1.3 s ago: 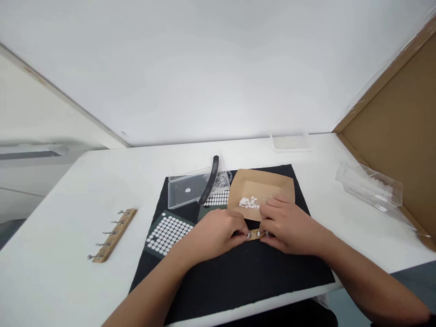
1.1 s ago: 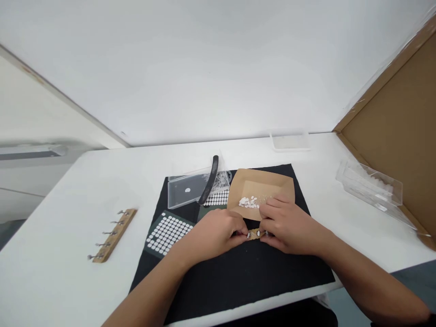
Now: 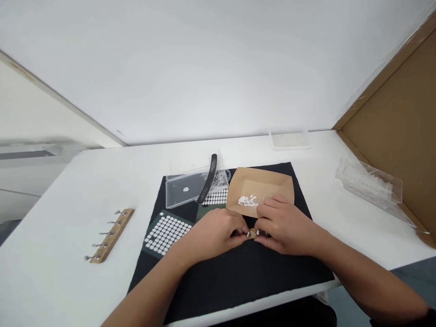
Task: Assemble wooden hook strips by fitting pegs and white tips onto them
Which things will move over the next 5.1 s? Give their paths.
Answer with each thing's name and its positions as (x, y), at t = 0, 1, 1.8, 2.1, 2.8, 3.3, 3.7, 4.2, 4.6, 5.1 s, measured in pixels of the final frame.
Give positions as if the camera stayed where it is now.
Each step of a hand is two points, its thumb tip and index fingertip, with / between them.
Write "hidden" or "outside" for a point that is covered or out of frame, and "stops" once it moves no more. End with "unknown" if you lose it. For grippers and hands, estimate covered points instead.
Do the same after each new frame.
small metal peg with white tip: (258, 233) (264, 217) (259, 213) (258, 214) (258, 211) (256, 215) stops
left hand: (244, 235)/(246, 240) (249, 224)/(246, 226) (251, 217)/(259, 215) (250, 215)/(256, 216) (249, 213)/(258, 211) (249, 213)/(255, 212) (250, 213)/(253, 214) (250, 217)/(250, 219) (256, 219)/(249, 223) (257, 222)/(254, 219)
right hand: (256, 238)/(264, 232) (261, 220)/(262, 220) (256, 219)/(258, 217) (255, 221)/(255, 217) (257, 217)/(262, 216) (254, 218)/(265, 221) (253, 222)/(265, 222) (254, 219)/(260, 219) (256, 218)/(257, 219) (259, 216)/(261, 219)

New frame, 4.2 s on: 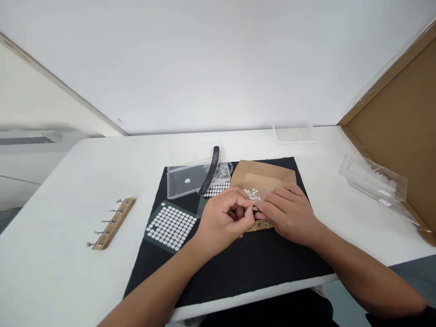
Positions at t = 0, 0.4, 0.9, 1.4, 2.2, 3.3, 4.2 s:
left hand: (253, 209)/(252, 212) (258, 211)/(251, 215) (260, 214)/(257, 211) (259, 221)/(257, 218) (261, 210)/(258, 209) (261, 211)/(256, 208) (258, 215)/(254, 209)
right hand: (256, 211)/(262, 212) (259, 210)/(259, 212) (262, 208)/(263, 212) (265, 209)/(263, 212) (269, 197)/(264, 201) (267, 198)/(263, 200) (265, 199)/(261, 203)

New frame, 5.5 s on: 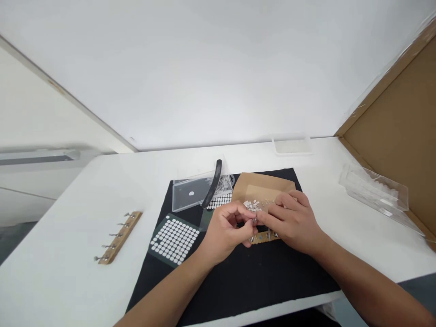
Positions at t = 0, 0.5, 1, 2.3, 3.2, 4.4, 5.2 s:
small metal peg with white tip: (255, 220) (254, 218) (256, 217) (257, 222) (257, 220) (260, 215) (263, 206)
left hand: (257, 226)/(252, 220) (257, 222)/(253, 217) (257, 223)/(256, 217) (251, 225)/(260, 225) (251, 221)/(257, 222) (252, 225)/(256, 223) (241, 199)/(243, 200)
right hand: (265, 213)/(260, 215) (265, 212)/(260, 214) (261, 213)/(260, 217) (256, 223)/(261, 224) (256, 224)/(258, 220) (260, 217)/(260, 228) (265, 209)/(266, 211)

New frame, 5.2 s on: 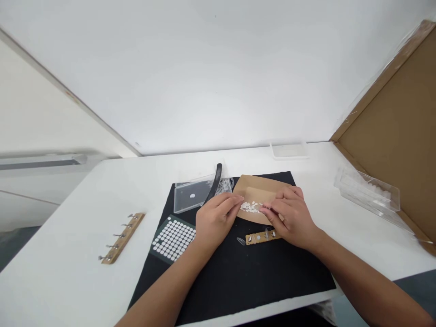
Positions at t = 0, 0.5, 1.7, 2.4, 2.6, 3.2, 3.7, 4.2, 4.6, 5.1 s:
brown paper tray: (263, 199) (262, 200) (258, 190) stops
small metal peg with white tip: (262, 206) (264, 202) (263, 216) (259, 235) stops
left hand: (241, 200)/(243, 201) (246, 222)/(248, 215) (255, 228)/(256, 213) (260, 241)/(266, 234) (261, 242)/(265, 236) (260, 241)/(262, 237) (261, 237)/(262, 235) (262, 237)/(264, 239) (263, 242)/(260, 240) (259, 240)/(257, 240)
right hand: (263, 209)/(265, 211) (268, 204)/(264, 207) (258, 217)/(254, 214) (257, 239)/(258, 236) (256, 239)/(260, 236) (269, 248)/(259, 223) (269, 252)/(259, 223) (269, 254)/(262, 227) (268, 253)/(262, 230) (269, 250)/(268, 234)

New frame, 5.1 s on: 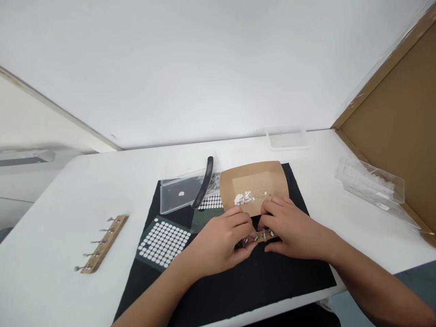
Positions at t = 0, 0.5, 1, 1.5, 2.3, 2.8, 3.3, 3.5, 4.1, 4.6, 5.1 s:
small metal peg with white tip: (271, 233) (271, 233) (272, 237) (263, 226) (260, 228) (254, 222) (252, 225) (251, 226) (244, 239) (248, 234) (252, 232)
left hand: (255, 241)/(253, 242) (258, 246)/(255, 236) (257, 242)/(251, 239) (260, 236)/(259, 226) (251, 224)/(256, 224) (251, 219)/(252, 217) (248, 220)/(252, 222) (246, 220)/(250, 223) (245, 229)/(234, 239) (249, 230)/(244, 234) (252, 228)/(253, 225)
right hand: (266, 249)/(265, 233) (272, 249)/(271, 234) (272, 240)/(277, 241) (263, 227)/(264, 228) (256, 233)/(258, 229) (256, 225)/(261, 227) (254, 228)/(260, 229) (252, 229)/(260, 231) (249, 238)/(257, 240) (254, 232)/(262, 246) (254, 232)/(260, 236)

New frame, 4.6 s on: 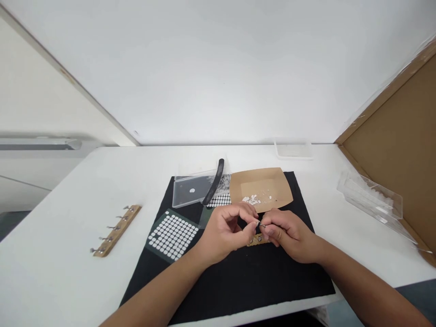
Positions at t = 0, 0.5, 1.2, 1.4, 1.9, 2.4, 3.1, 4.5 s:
left hand: (260, 224)/(253, 230) (261, 224)/(261, 223) (258, 231)/(262, 227) (259, 232)/(261, 229) (258, 234)/(256, 227) (261, 231)/(255, 226) (261, 227)/(257, 226) (262, 222)/(261, 223)
right hand: (264, 227)/(269, 243) (263, 228)/(266, 234) (265, 222)/(265, 222) (263, 222)/(264, 223) (262, 222)/(265, 223) (261, 222)/(264, 222) (263, 222)/(265, 223) (268, 219)/(264, 218)

